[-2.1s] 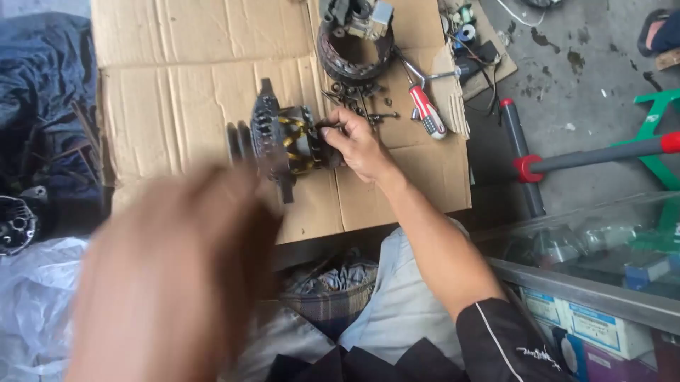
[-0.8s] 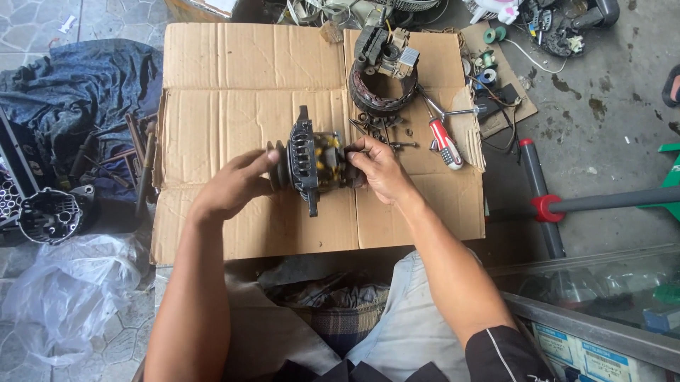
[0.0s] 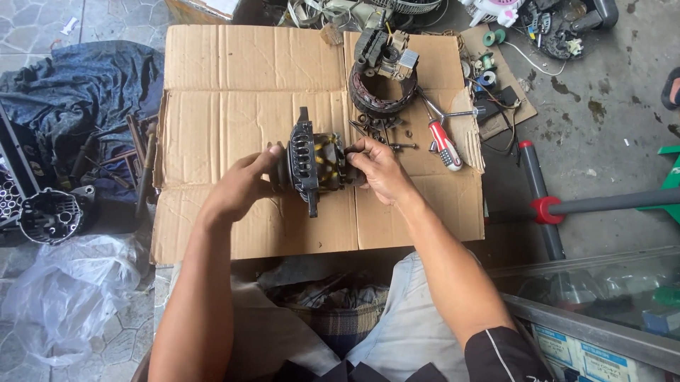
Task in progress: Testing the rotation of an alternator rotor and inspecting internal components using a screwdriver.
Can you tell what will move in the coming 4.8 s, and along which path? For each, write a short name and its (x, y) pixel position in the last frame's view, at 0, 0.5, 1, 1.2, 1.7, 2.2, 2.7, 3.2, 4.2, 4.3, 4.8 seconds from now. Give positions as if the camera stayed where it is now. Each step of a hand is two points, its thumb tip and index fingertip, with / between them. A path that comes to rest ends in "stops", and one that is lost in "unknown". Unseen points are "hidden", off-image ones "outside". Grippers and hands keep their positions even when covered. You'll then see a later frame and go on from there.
left hand: (278, 145)/(280, 153) (278, 166)/(271, 144) (274, 165)/(261, 137) (262, 141)/(272, 165) (275, 156)/(277, 154) (276, 167)/(273, 145) (275, 168)/(264, 141) (266, 143)/(268, 153) (278, 166)/(271, 150) (279, 169)/(266, 141) (265, 150)/(262, 141)

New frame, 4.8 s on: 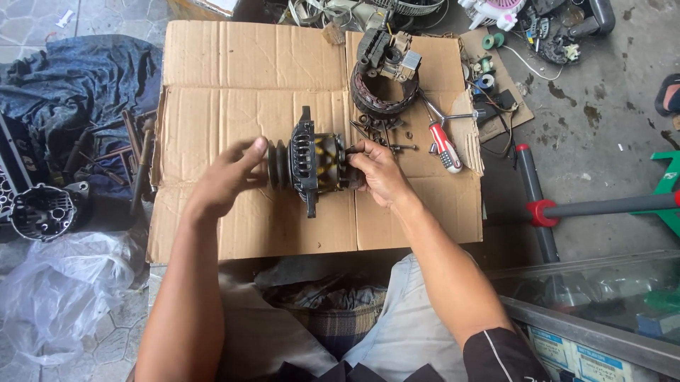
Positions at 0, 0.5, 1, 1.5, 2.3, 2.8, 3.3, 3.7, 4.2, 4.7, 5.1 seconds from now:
left hand: (268, 147)/(265, 139) (276, 136)/(275, 155) (272, 148)/(277, 153) (280, 163)/(276, 143) (276, 153)/(282, 149) (280, 161)/(278, 138) (279, 167)/(271, 131) (285, 170)/(277, 135) (287, 158)/(273, 133) (281, 145)/(268, 137) (272, 148)/(269, 138)

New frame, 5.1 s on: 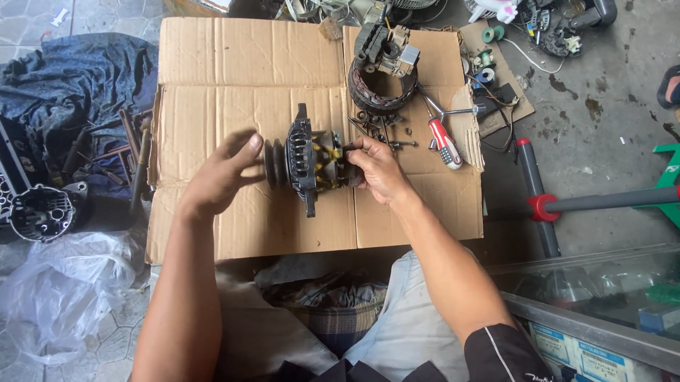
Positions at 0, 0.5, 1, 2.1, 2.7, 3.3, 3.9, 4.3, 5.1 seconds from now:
left hand: (265, 147)/(263, 137) (260, 137)/(261, 140) (266, 137)/(272, 150) (276, 165)/(263, 133) (264, 135)/(272, 154) (279, 169)/(270, 133) (278, 155)/(268, 137) (286, 174)/(273, 138) (285, 173)/(272, 137)
right hand: (347, 156)/(349, 153) (347, 155)/(349, 153) (347, 156)/(349, 153) (349, 156)/(350, 153) (347, 156)/(349, 155) (349, 156)/(349, 154) (348, 156)/(349, 153) (350, 155)/(351, 150) (356, 151)/(354, 139)

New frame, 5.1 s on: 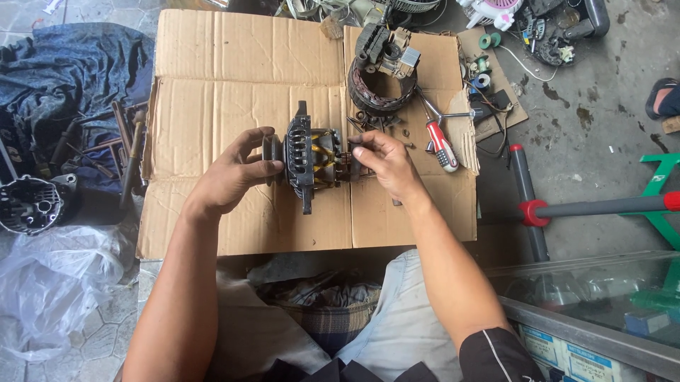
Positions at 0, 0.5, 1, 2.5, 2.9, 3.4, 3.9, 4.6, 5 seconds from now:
dark sandpaper strip: (356, 162) (350, 172) (354, 171) (353, 171) (353, 170) (347, 175) (341, 188) (344, 183) (342, 181)
left hand: (285, 169)/(271, 133) (266, 129)/(277, 154) (269, 134)/(273, 149) (270, 153)/(274, 143) (277, 144)/(277, 142) (266, 127)/(274, 148) (271, 130)/(285, 154) (270, 131)/(282, 147) (268, 130)/(280, 148)
right hand: (356, 149)/(354, 138) (348, 158)/(350, 150) (349, 155)/(350, 150) (349, 155)/(349, 149) (350, 155)/(348, 149) (342, 160)/(346, 151) (340, 163)/(345, 156) (344, 169)/(346, 163) (344, 173)/(346, 164)

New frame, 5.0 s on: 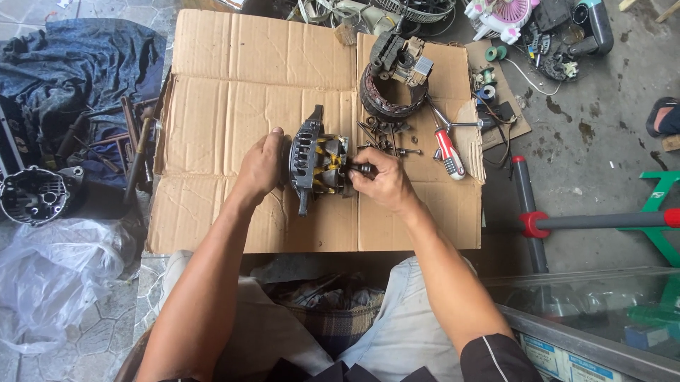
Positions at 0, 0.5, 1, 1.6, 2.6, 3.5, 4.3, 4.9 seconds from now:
dark sandpaper strip: (350, 183) (350, 183) (354, 176) (354, 168) (349, 181) (359, 175) (357, 180) (387, 136)
right hand: (352, 175)/(354, 166) (349, 166)/(352, 162) (350, 160)/(354, 156) (359, 164)/(359, 153) (354, 163)/(356, 157) (360, 156)/(366, 156) (361, 157)/(363, 154) (400, 140)/(404, 120)

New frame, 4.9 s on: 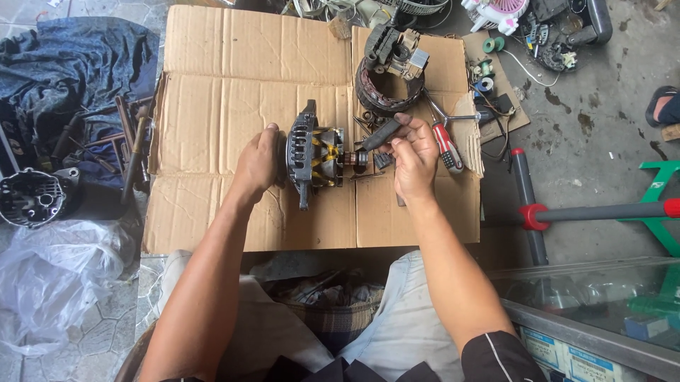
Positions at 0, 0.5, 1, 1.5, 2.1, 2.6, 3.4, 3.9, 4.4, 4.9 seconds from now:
dark sandpaper strip: (382, 134) (392, 137) (396, 136) (375, 168) (379, 163) (383, 136) (362, 160) (352, 160) (357, 175) (358, 180)
left hand: (268, 125)/(287, 152) (274, 125)/(288, 151) (269, 125)/(287, 151) (275, 123)/(292, 153) (271, 125)/(289, 150) (269, 124)/(287, 150) (269, 125)/(287, 150) (269, 124)/(287, 153) (272, 125)/(289, 153) (288, 123)/(290, 142)
right hand: (396, 138)/(399, 118) (403, 129)/(404, 128) (404, 132)/(406, 132) (402, 142)/(407, 133) (377, 170)/(375, 163) (390, 148)/(394, 144) (371, 148)/(359, 148) (354, 166)/(353, 154) (351, 162)/(354, 158) (351, 160)/(352, 158)

